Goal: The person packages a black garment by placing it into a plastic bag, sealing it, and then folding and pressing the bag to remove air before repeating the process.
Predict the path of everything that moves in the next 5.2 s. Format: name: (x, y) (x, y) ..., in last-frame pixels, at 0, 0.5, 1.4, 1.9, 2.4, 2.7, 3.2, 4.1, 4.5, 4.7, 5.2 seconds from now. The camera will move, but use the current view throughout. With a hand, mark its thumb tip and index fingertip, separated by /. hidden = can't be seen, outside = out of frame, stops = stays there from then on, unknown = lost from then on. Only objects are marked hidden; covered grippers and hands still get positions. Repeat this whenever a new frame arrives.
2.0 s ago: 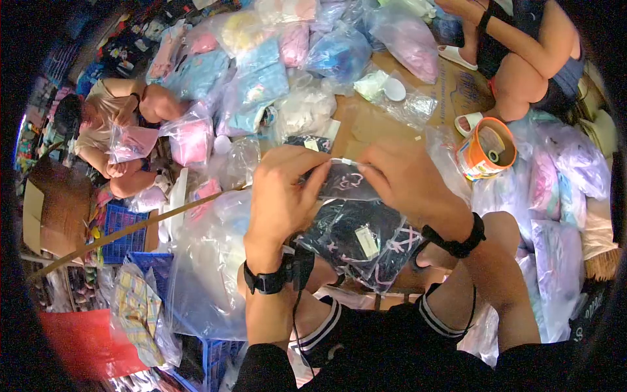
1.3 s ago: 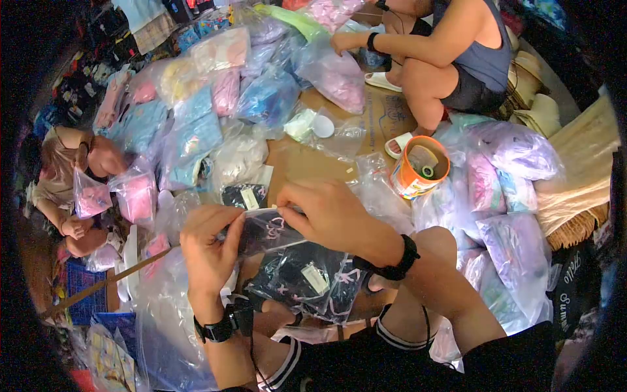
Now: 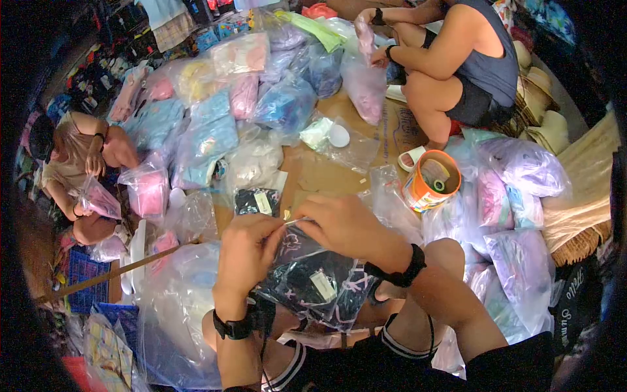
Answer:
clear zip bag with black pink-trimmed garment: (299, 245) (294, 231) (304, 233) (300, 242) (300, 229) (307, 252) (303, 240) (310, 238) (308, 250) (308, 248) (307, 240)
left hand: (280, 229)/(279, 224) (266, 225)/(264, 221) (287, 225)/(286, 221) (275, 223)/(273, 219) (286, 227)/(282, 221) (296, 227)/(293, 223) (295, 231)/(291, 228) (295, 231)/(292, 225) (295, 234)/(293, 229) (293, 233)/(289, 229) (294, 232)/(288, 223)
right hand: (301, 226)/(304, 218) (317, 216)/(318, 207) (311, 219)/(309, 204) (315, 214)/(315, 205) (313, 214)/(319, 209) (311, 218)/(312, 210) (309, 226)/(307, 216) (315, 223)/(315, 213) (311, 226)/(314, 215) (312, 225)/(315, 216) (320, 215)/(323, 206)

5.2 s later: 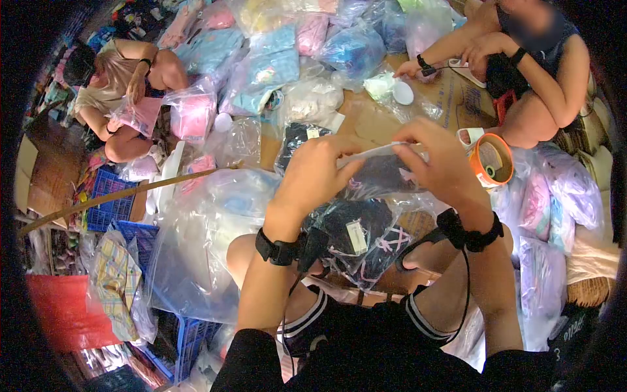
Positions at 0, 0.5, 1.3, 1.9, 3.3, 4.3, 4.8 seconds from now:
clear zip bag with black pink-trimmed garment: (377, 174) (396, 182) (441, 168) (396, 241) (388, 251) (405, 264) (406, 262)
left hand: (364, 163)/(358, 153) (361, 188)/(353, 187) (347, 76)/(320, 116) (346, 198)/(337, 197) (381, 276)/(374, 213) (392, 271)/(389, 251) (393, 284)/(399, 228)
right hand: (399, 150)/(403, 142) (436, 133)/(441, 129) (530, 128)/(494, 126) (475, 208)/(459, 217) (405, 280)/(438, 217) (418, 274)/(437, 242) (412, 275)/(425, 223)

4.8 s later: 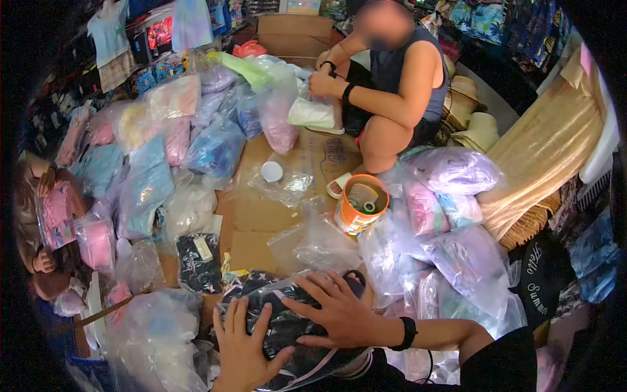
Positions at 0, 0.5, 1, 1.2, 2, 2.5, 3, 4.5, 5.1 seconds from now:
clear zip bag with black pink-trimmed garment: (289, 331) (290, 325) (294, 336) (294, 340) (288, 331) (295, 327) (299, 323) (306, 331) (306, 339)
left hand: (291, 350)/(270, 309) (294, 346)/(276, 307) (293, 351)/(283, 334) (293, 343)/(283, 337) (299, 377)/(287, 343) (303, 359)/(291, 352) (305, 345)/(295, 343) (313, 342)/(300, 322) (305, 329)/(299, 323)
right hand: (302, 339)/(286, 298) (304, 329)/(295, 299) (306, 338)/(302, 322) (303, 335)/(299, 320) (324, 367)/(306, 332) (324, 364)/(316, 346) (322, 357)/(320, 344) (315, 355)/(308, 322) (311, 346)/(308, 327)

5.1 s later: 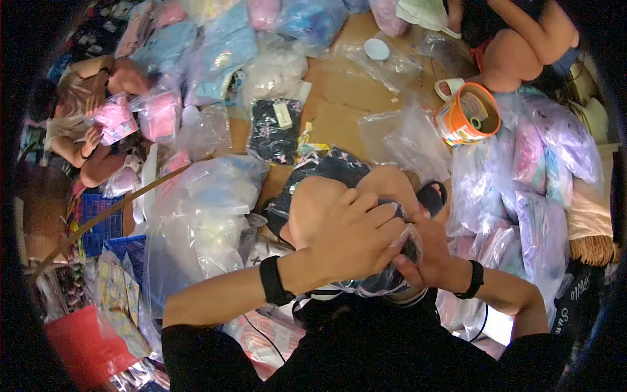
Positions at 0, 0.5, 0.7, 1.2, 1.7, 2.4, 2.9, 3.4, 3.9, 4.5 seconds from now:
clear zip bag with black pink-trimmed garment: (390, 255) (401, 258) (397, 259) (403, 238) (400, 246) (399, 256) (405, 251) (387, 254) (375, 253) (361, 233)
left hand: (396, 242)/(392, 232) (407, 276)/(425, 229) (404, 295)/(429, 230) (412, 269)/(416, 221) (414, 249)/(411, 226) (410, 263)/(406, 244) (415, 261)/(413, 221) (358, 254)/(327, 213) (319, 269)/(308, 263) (296, 251)/(283, 259)
right hand: (390, 265)/(396, 239) (407, 292)/(434, 222) (399, 303)/(428, 229) (401, 289)/(433, 234) (409, 266)/(415, 234) (401, 264)/(407, 236) (405, 280)/(418, 236) (422, 279)/(451, 231) (448, 253)/(450, 211) (437, 219)/(430, 194)

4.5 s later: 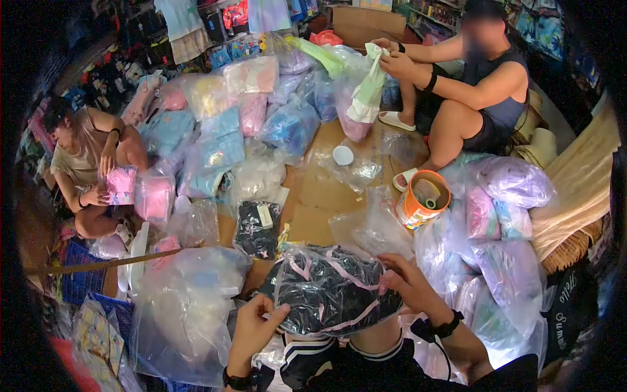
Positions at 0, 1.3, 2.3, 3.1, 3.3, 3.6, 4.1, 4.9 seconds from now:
clear zip bag with black pink-trimmed garment: (331, 291) (337, 297) (339, 299) (326, 295) (324, 298) (322, 294) (322, 302) (324, 303)
left hand: (283, 307)/(273, 315) (310, 302)/(279, 271) (292, 291)/(271, 263) (279, 285)/(251, 254) (324, 306)/(313, 265) (322, 299)/(308, 261) (324, 306)/(309, 299) (326, 302)/(312, 308)
right hand: (387, 273)/(380, 259) (367, 306)/(366, 265) (371, 277)/(365, 252) (373, 270)/(383, 232) (344, 306)/(342, 263) (341, 298)/(343, 260) (340, 307)/(345, 286) (340, 305)/(348, 296)

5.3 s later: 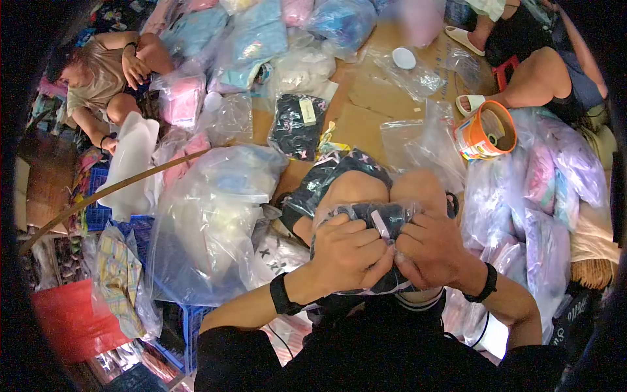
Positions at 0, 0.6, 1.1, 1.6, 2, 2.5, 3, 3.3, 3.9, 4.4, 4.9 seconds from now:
clear zip bag with black pink-trimmed garment: (377, 243) (380, 240) (387, 239) (386, 238) (385, 236) (383, 243) (384, 239) (388, 232) (274, 125) (252, 158) (252, 158)
left hand: (387, 250)/(372, 256) (396, 250)/(379, 257) (400, 250)/(384, 256) (401, 250)/(389, 254) (402, 242)/(385, 251) (383, 256)/(382, 229) (339, 270)/(341, 241) (344, 263)/(349, 221) (248, 177)/(266, 176) (141, 207)/(168, 155) (280, 139)/(286, 142)
right hand: (398, 263)/(406, 251) (401, 267)/(410, 254) (405, 264)/(413, 255) (405, 261)/(410, 253) (409, 256)/(419, 250) (410, 262)/(416, 238) (452, 269)/(469, 231) (461, 272)/(464, 247) (464, 270)/(450, 261) (505, 252)/(483, 243) (375, 204)/(374, 208)

